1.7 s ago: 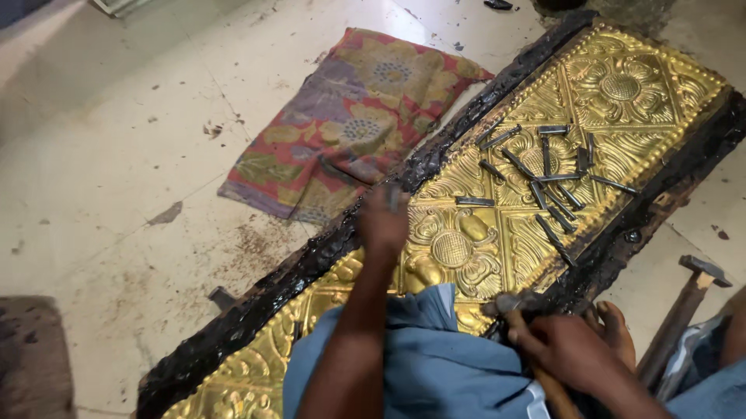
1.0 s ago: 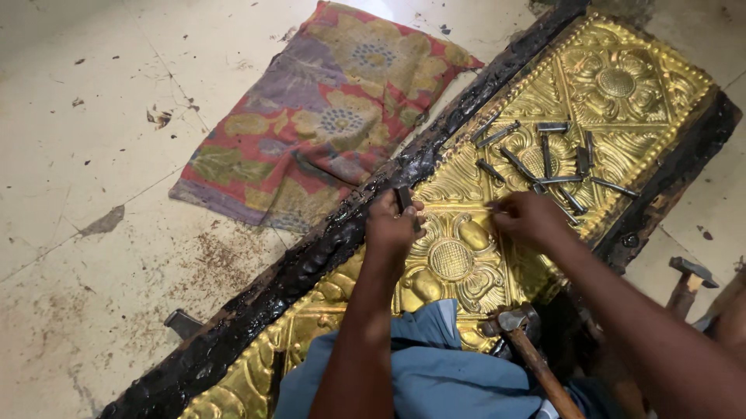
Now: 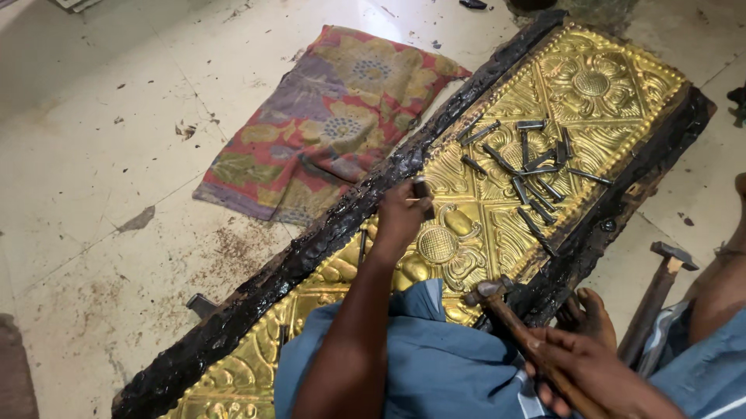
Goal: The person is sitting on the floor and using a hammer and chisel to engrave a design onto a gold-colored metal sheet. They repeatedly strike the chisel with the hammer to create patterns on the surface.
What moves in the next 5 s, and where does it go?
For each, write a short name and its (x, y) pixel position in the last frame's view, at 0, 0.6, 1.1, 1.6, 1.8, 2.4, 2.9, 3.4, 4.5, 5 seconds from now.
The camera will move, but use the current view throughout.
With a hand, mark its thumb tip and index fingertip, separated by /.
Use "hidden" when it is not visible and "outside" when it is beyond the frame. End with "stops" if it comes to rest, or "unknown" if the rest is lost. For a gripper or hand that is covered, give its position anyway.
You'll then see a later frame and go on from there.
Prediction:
wooden-handled ball-peen hammer: (521, 334) (583, 254) (544, 203) (546, 195) (690, 195) (507, 226) (523, 235) (528, 272) (493, 258) (530, 245)
thick steel chisel: (422, 196) (461, 198) (468, 200) (456, 203) (454, 206) (446, 218) (446, 221) (444, 224) (438, 238) (451, 236)
left hand: (428, 203)/(425, 194) (468, 205)/(461, 197) (470, 211)/(469, 199) (455, 209)/(460, 201) (453, 214)/(456, 207) (438, 220)/(451, 204) (437, 231)/(451, 214) (436, 224)/(447, 205) (445, 237)/(458, 224) (452, 245)/(461, 222)
right hand: (532, 344)/(522, 349) (566, 297)/(576, 285) (564, 251)/(568, 249) (554, 235)/(563, 236) (598, 213)/(603, 206) (515, 265)/(527, 246) (518, 275)/(530, 251) (532, 299)/(542, 253) (525, 287)/(517, 268) (540, 296)/(546, 273)

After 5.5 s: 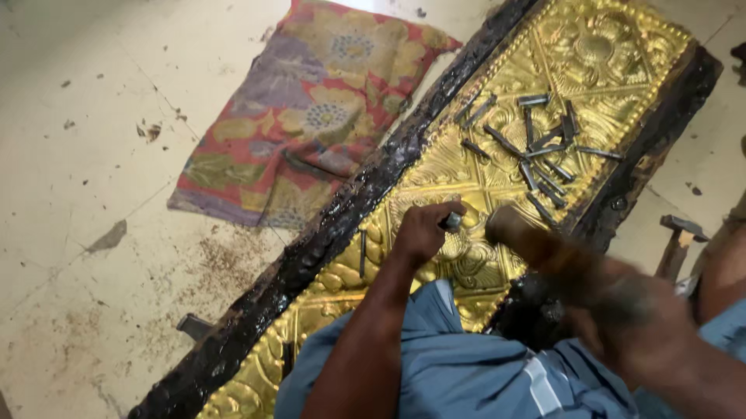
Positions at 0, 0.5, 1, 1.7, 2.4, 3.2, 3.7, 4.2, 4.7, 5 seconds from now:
wooden-handled ball-peen hammer: (577, 274) (517, 244) (540, 225) (539, 230) (555, 235) (559, 203) (691, 126) (585, 215) (556, 202) (525, 226)
thick steel chisel: (450, 222) (449, 224) (463, 215) (470, 220) (486, 213) (472, 185) (484, 183) (474, 199) (465, 207) (465, 207)
left hand: (442, 217)/(462, 208) (456, 224)/(468, 213) (461, 214)/(467, 200) (465, 222)/(475, 213) (480, 221)/(480, 208) (473, 196)/(472, 182) (480, 198)/(477, 194) (470, 205)/(473, 194) (469, 205)/(466, 201) (462, 210)/(464, 198)
right hand: (567, 288)/(561, 238) (562, 283)/(554, 264) (556, 275)/(564, 251) (574, 279)/(569, 253) (562, 281)/(575, 264) (560, 240)/(570, 223) (614, 216)/(616, 212) (574, 251)/(583, 229) (574, 258)/(578, 228) (565, 278)/(561, 249)

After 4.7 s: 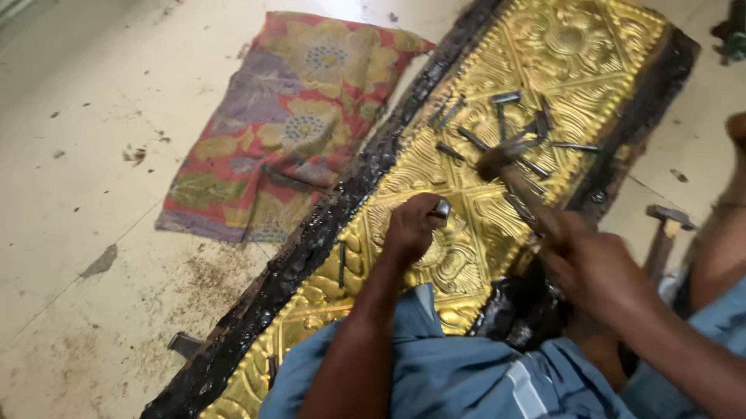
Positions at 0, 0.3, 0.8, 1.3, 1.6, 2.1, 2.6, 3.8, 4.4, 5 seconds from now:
wooden-handled ball-peen hammer: (530, 200) (499, 226) (585, 214) (566, 214) (567, 180) (659, 121) (535, 149) (477, 231) (585, 194) (576, 118)
thick steel chisel: (439, 209) (442, 208) (457, 206) (422, 186) (425, 194) (428, 193) (424, 201) (418, 224) (434, 178) (441, 182)
left hand: (444, 207)/(441, 204) (440, 212)/(441, 200) (456, 217)/(455, 207) (432, 193)/(427, 179) (434, 199)/(431, 178) (435, 203)/(430, 191) (426, 209)/(425, 195) (423, 228)/(425, 214) (441, 186)/(435, 181) (446, 195)/(438, 185)
right hand: (550, 257)/(552, 226) (541, 277)/(536, 248) (561, 266)/(577, 246) (554, 258)/(571, 242) (558, 231)/(560, 220) (591, 154)/(599, 146) (516, 192)/(530, 199) (526, 259)/(519, 246) (581, 245)/(603, 233) (579, 191)/(591, 193)

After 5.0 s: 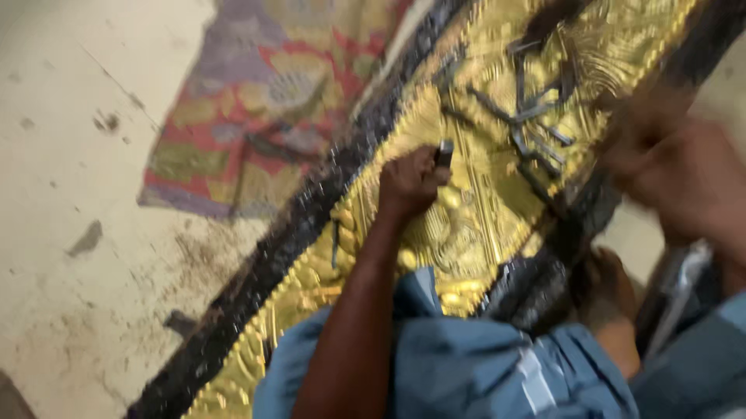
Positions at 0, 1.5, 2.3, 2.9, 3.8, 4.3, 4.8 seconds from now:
wooden-handled ball-peen hammer: (606, 81) (607, 123) (702, 89) (515, 190) (603, 249) (528, 187) (642, 109)
thick steel chisel: (443, 157) (456, 162) (446, 162) (435, 178) (437, 200) (446, 166) (455, 156)
left hand: (448, 172)/(440, 160) (452, 176)/(453, 153) (449, 176)/(448, 168) (434, 182)/(440, 168) (436, 196)/(439, 191) (441, 185)/(448, 170) (448, 164)/(450, 153)
right hand: (602, 169)/(615, 172) (577, 190)/(582, 183) (627, 187)/(645, 167) (554, 245)/(554, 222) (562, 266)/(559, 249) (541, 243)/(537, 207) (613, 194)/(618, 196)

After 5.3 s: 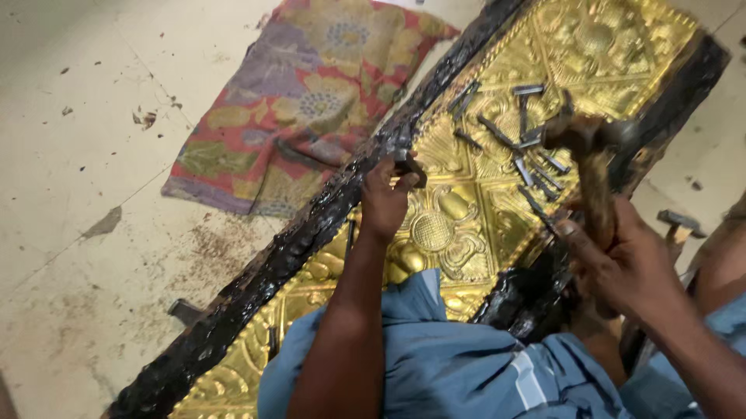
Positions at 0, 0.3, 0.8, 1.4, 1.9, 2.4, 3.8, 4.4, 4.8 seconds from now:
wooden-handled ball-peen hammer: (596, 192) (606, 152) (613, 150) (505, 208) (522, 228) (495, 258) (564, 143) (569, 156) (528, 175)
thick steel chisel: (403, 164) (432, 178) (434, 192) (436, 194) (440, 209) (433, 217) (433, 169) (463, 174) (450, 177)
left hand: (417, 172)/(416, 153) (434, 189)/(438, 174) (435, 197)/(436, 185) (434, 195)/(441, 187) (440, 207)/(448, 196) (447, 209)/(455, 200) (444, 178)/(440, 170) (459, 181)/(455, 174) (454, 181)/(449, 170)
right hand: (571, 225)/(585, 215) (587, 208)/(607, 208) (560, 225)/(568, 195) (530, 257)/(529, 229) (531, 277)/(535, 241) (536, 275)/(537, 260) (551, 192)/(560, 184) (568, 209)/(569, 171) (538, 209)/(544, 193)

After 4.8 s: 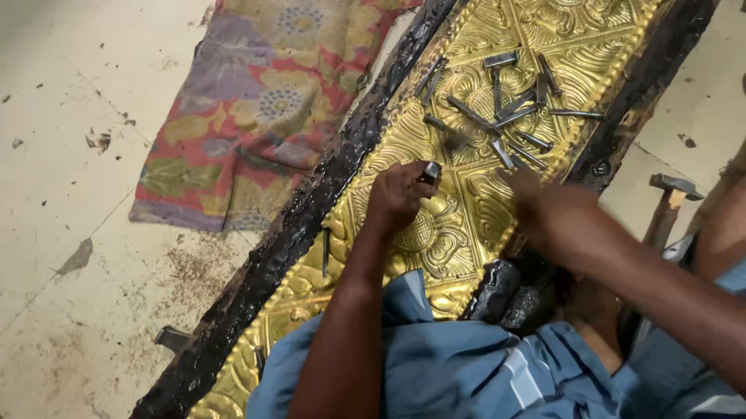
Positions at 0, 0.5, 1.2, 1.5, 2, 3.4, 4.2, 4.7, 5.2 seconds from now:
wooden-handled ball-peen hammer: (507, 172) (521, 169) (534, 160) (516, 201) (565, 180) (536, 230) (534, 246) (499, 241) (505, 218)
thick steel chisel: (429, 176) (431, 185) (445, 172) (451, 183) (451, 179) (444, 215) (420, 201) (420, 210) (422, 209)
left hand: (434, 180)/(428, 168) (435, 187)/(437, 174) (445, 184)/(443, 173) (450, 191)/(433, 184) (441, 181)/(442, 170) (433, 207)/(446, 204) (422, 203)/(428, 185) (422, 208)/(427, 195) (424, 210)/(429, 197)
right hand: (518, 207)/(524, 190) (542, 211)/(545, 190) (547, 211)/(551, 190) (539, 247)/(536, 200) (555, 228)/(564, 212) (535, 270)/(546, 250) (527, 284)/(547, 272) (502, 287)/(519, 251) (518, 259)/(523, 225)

